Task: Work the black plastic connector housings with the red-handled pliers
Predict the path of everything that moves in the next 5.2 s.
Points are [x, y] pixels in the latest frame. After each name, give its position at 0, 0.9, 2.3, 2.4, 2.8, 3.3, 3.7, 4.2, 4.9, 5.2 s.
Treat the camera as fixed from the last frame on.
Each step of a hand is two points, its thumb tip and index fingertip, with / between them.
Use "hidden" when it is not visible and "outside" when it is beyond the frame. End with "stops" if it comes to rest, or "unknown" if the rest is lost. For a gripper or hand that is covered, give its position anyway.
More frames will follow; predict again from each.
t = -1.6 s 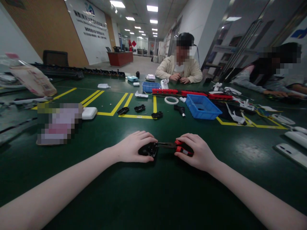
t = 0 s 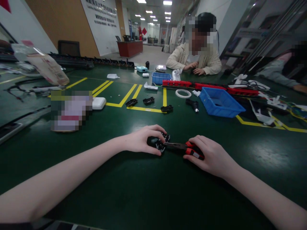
left hand: [161, 155]/[165, 146] [162, 157]/[168, 136] [163, 160]/[169, 135] [163, 160]/[169, 136] [163, 161]/[170, 135] [163, 160]/[171, 137] [163, 160]/[172, 137] [160, 150]/[172, 130] [163, 153]/[169, 139] [164, 154]/[170, 139]

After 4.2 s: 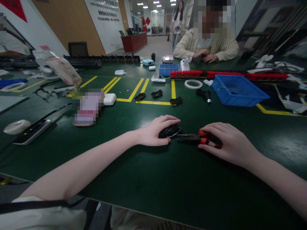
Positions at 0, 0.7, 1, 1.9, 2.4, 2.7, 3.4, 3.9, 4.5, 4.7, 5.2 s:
red-handled pliers: [200, 137] [199, 140] [199, 140] [199, 142] [198, 142] [198, 142] [197, 139] [201, 131] [204, 125] [203, 128] [202, 128]
black plastic connector housing: [170, 132] [172, 136] stops
left hand: [171, 141]/[183, 122] [174, 145]/[180, 131] [175, 145]/[180, 131] [176, 147]/[169, 136] [175, 148]/[168, 138] [175, 148]/[169, 137] [175, 148]/[168, 137] stops
right hand: [200, 146]/[201, 133] [200, 147]/[198, 132] [200, 148]/[199, 135] [199, 148]/[200, 138] [199, 150]/[200, 138] [199, 150]/[199, 138] [197, 146]/[198, 132] [204, 135]/[204, 124] [217, 130]/[203, 125] [211, 134]/[203, 124] [206, 137]/[206, 117]

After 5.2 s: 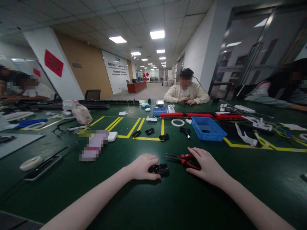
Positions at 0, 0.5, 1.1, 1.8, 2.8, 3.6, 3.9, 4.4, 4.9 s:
red-handled pliers: [183, 160] [180, 160] [180, 169] [179, 172] [179, 171] [181, 170] [180, 167] [180, 169] [180, 170]
right hand: [186, 168]/[186, 150] [184, 166]/[186, 156] [184, 176]/[181, 162] [184, 179]/[181, 166] [184, 178]/[181, 166] [185, 176]/[183, 165] [184, 174]/[182, 162] [185, 177]/[181, 163] [185, 177]/[181, 164]

